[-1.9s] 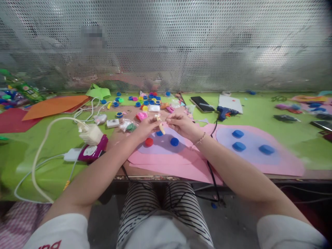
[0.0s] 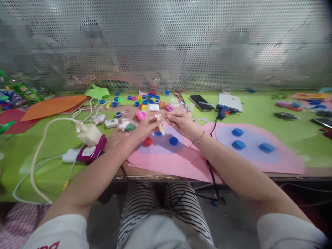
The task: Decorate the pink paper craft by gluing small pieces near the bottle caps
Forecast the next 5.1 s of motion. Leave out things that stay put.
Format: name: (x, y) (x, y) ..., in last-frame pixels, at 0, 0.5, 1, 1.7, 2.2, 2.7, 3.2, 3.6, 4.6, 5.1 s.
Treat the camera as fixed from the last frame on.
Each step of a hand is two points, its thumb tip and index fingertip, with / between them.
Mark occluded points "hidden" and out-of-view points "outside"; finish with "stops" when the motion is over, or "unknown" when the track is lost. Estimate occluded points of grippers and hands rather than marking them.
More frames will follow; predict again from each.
wooden craft stick with small white decorations: (161, 127) (160, 126) (161, 127) (161, 127) (161, 127) (161, 128) (163, 131) stops
left hand: (162, 122)/(161, 122) (162, 121)/(161, 122) (162, 121)/(160, 122) (162, 121)/(161, 122) (163, 121)/(161, 122) (162, 121)/(161, 123) (167, 127)/(165, 125) (168, 128)/(166, 127) (169, 130)/(168, 129) (168, 127)/(165, 127)
right hand: (168, 116)/(166, 115) (168, 116)/(169, 116) (168, 115)/(170, 116) (169, 113)/(169, 113) (169, 113)/(167, 115) (169, 111)/(170, 114) (168, 115)/(167, 106) (166, 118)/(165, 118) (163, 120)/(161, 122) (169, 114)/(160, 121)

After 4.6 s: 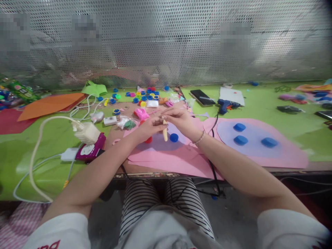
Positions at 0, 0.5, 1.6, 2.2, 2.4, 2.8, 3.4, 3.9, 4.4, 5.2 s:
left hand: (169, 127)/(168, 126) (167, 124)/(165, 124) (165, 126)/(166, 121) (165, 123)/(167, 119) (165, 123)/(165, 120) stops
right hand: (162, 116)/(161, 118) (168, 109)/(159, 117) (162, 118)/(160, 117) (162, 118)/(161, 118) stops

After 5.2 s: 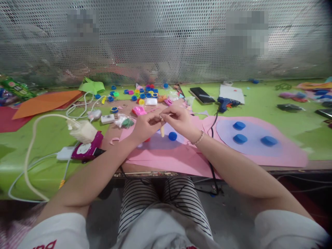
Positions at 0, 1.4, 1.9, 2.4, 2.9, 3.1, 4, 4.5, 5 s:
wooden craft stick with small white decorations: (162, 129) (161, 129) (162, 129) (160, 123) (161, 124) (161, 124) (160, 124) (159, 124) (156, 119)
left hand: (165, 123)/(164, 120) (165, 123)/(164, 120) (166, 123)/(164, 121) (162, 118)/(162, 113) (162, 119)/(162, 114) (162, 119)/(162, 114) (158, 114)/(161, 116) (158, 112)/(161, 116) (152, 108)/(155, 111)
right hand: (163, 115)/(161, 117) (161, 115)/(161, 117) (162, 115)/(163, 119) (165, 108)/(163, 113) (163, 110)/(162, 114) (164, 109)/(162, 114) (162, 111)/(161, 115) (161, 113)/(161, 116) (156, 122)/(156, 115)

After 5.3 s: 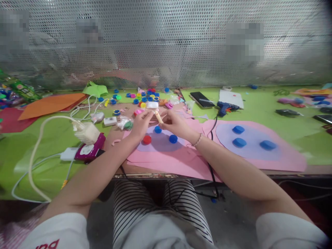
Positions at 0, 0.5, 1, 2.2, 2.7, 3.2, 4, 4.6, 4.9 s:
left hand: (155, 111)/(157, 114) (160, 122)/(158, 110) stops
right hand: (160, 125)/(160, 118) (167, 117)/(162, 115) (167, 117)/(162, 114) (168, 118)/(163, 114) (168, 118)/(163, 116) (167, 119)/(163, 116) (167, 118)/(161, 116) (163, 121)/(158, 119) (160, 122)/(156, 119)

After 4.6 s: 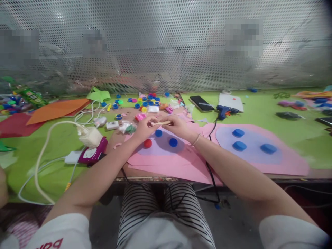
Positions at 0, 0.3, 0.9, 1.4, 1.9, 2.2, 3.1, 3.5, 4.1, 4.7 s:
left hand: (160, 125)/(158, 122) (159, 125)/(158, 122) (160, 124)/(157, 122) (157, 119)/(156, 118) (142, 124)/(144, 116) (142, 126)/(144, 120) (135, 123)/(135, 118) (134, 123)/(135, 117) (137, 122)/(136, 121) (139, 125)/(139, 123)
right hand: (162, 125)/(158, 123) (160, 125)/(157, 123) (160, 125)/(158, 122) (162, 123)/(160, 122) (169, 126)/(168, 127) stops

